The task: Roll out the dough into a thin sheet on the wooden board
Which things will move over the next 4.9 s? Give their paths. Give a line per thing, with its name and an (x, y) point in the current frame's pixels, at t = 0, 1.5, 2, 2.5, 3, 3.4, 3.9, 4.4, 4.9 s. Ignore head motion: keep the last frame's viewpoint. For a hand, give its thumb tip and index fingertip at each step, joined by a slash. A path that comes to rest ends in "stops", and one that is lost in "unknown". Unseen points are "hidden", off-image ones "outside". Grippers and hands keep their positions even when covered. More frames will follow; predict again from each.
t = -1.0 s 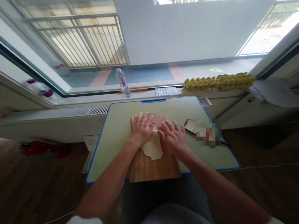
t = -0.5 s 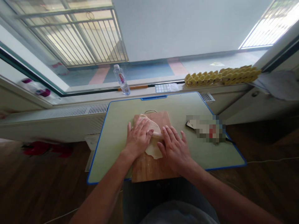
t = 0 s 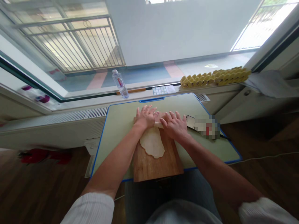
wooden rolling pin: (158, 124) (158, 129) (159, 124) (152, 134) (152, 135) (155, 135) (154, 134) (143, 142) (153, 141)
left hand: (157, 113)/(156, 108) (154, 123)/(153, 116) (157, 114)/(155, 110) (147, 138)/(144, 127) (147, 141)/(146, 130) (147, 137)/(148, 130) (152, 118)/(150, 112) (133, 121)/(133, 116) (141, 119)/(141, 117)
right hand: (161, 120)/(165, 113) (162, 133)/(164, 122) (163, 125)/(165, 119) (157, 144)/(159, 131) (157, 145)/(159, 131) (160, 141)/(160, 133) (159, 137)/(160, 129) (152, 154)/(149, 143) (165, 151)/(164, 146)

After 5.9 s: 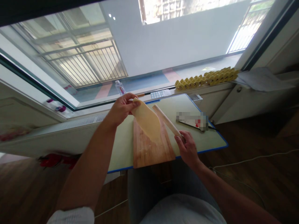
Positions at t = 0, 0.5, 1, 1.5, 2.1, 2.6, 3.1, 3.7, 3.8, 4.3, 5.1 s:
wooden rolling pin: (169, 123) (170, 122) (169, 122) (168, 123) (167, 124) (166, 125) (155, 140) (158, 144) (159, 145) (157, 142) (150, 143)
flat sheet of dough: (147, 121) (151, 138) (150, 140) (150, 143) (151, 141) (151, 132) stops
left hand: (141, 102)/(136, 100) (156, 157)/(161, 147) (159, 163)/(160, 150) (147, 127)/(144, 125) (149, 123)/(148, 123) (146, 115)/(147, 111) (144, 126)/(144, 124) (146, 141)/(146, 135) (146, 144)/(146, 137) (147, 144)/(147, 137) (148, 152)/(145, 141)
right hand: (177, 136)/(176, 133) (179, 136)/(178, 133) (178, 136)/(178, 133) (177, 136)/(177, 134) (176, 137)/(176, 134) (176, 137)/(176, 134) (165, 131)/(164, 133) (170, 135)/(169, 130) (170, 136)/(170, 130) (164, 130)/(165, 124) (149, 127)/(150, 119)

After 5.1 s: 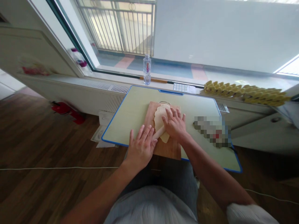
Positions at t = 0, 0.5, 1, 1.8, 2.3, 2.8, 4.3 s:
wooden rolling pin: (159, 133) (159, 134) (161, 134) (162, 131) (172, 104) (183, 128) (167, 125)
flat sheet of dough: (161, 122) (161, 122) (161, 122) (161, 122) (161, 122) (158, 128) (167, 132)
wooden cutting board: (162, 129) (162, 129) (162, 129) (162, 129) (162, 129) (153, 131) (165, 133)
left hand: (156, 140)/(155, 129) (158, 144)/(156, 131) (161, 149)/(158, 134) (156, 135)/(155, 138) (157, 156)/(154, 153) (136, 130)/(131, 122) (159, 121)/(158, 116)
right hand: (164, 117)/(167, 109) (161, 117)/(162, 109) (161, 118)/(160, 109) (170, 129)/(164, 124) (174, 106)/(173, 105) (184, 130)/(184, 131) (176, 121)/(178, 115)

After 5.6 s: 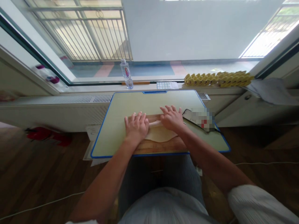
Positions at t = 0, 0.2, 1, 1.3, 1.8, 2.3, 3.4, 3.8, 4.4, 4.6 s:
wooden rolling pin: (156, 123) (155, 123) (155, 125) (154, 122) (155, 124) (155, 124) (154, 121) (156, 123) (167, 124) (168, 123)
left hand: (147, 120)/(146, 114) (146, 118)/(146, 112) (149, 124)/(148, 117) (146, 116)/(145, 112) (148, 124)/(148, 117) (148, 123)/(148, 117) (147, 115)/(147, 110) (150, 122)/(149, 116) (163, 127)/(161, 122) (162, 121)/(160, 115)
right hand: (163, 115)/(161, 107) (162, 114)/(160, 106) (162, 117)/(161, 113) (158, 111)/(159, 106) (161, 118)/(162, 114) (161, 118)/(162, 115) (159, 113)/(162, 108) (161, 124)/(162, 117) (176, 125)/(174, 121) (175, 119)/(174, 114)

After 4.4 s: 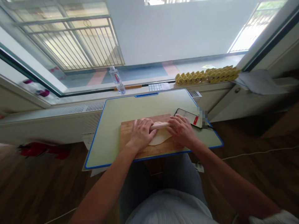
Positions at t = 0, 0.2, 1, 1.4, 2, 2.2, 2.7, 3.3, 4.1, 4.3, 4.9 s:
wooden rolling pin: (160, 125) (161, 124) (159, 123) (160, 130) (158, 124) (160, 128) (158, 124) (155, 120) (150, 128) stops
left hand: (156, 129)/(154, 124) (155, 123)/(153, 117) (153, 120)/(152, 115) (157, 136)/(153, 124) (154, 125)/(152, 118) (156, 133)/(153, 122) (155, 125)/(152, 117) (154, 120)/(151, 114) (145, 132)/(144, 127) (145, 125)/(142, 119) (145, 127)/(142, 119)
right hand: (168, 126)/(167, 121) (167, 120)/(166, 115) (164, 118)/(165, 112) (167, 131)/(168, 120) (163, 123)/(165, 114) (166, 131)/(168, 119) (163, 123)/(165, 114) (158, 117)/(161, 110) (157, 122)/(158, 115) (153, 118)/(156, 111) (154, 121)/(158, 114)

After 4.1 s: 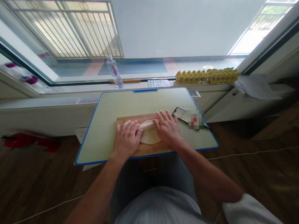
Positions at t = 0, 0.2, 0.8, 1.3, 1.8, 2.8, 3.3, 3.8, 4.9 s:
left hand: (142, 130)/(141, 124) (142, 123)/(139, 116) (142, 124)/(139, 116) (143, 121)/(142, 114) (142, 113)/(142, 109) (145, 121)/(144, 115) (143, 114)/(142, 110) (142, 112)/(141, 108) (146, 121)/(144, 115)
right hand: (155, 120)/(157, 113) (151, 116)/(155, 109) (152, 119)/(156, 111) (153, 114)/(155, 108) (151, 106)/(154, 102) (154, 116)/(155, 110) (152, 109)/(153, 105) (151, 107)/(153, 102) (154, 117)/(155, 111)

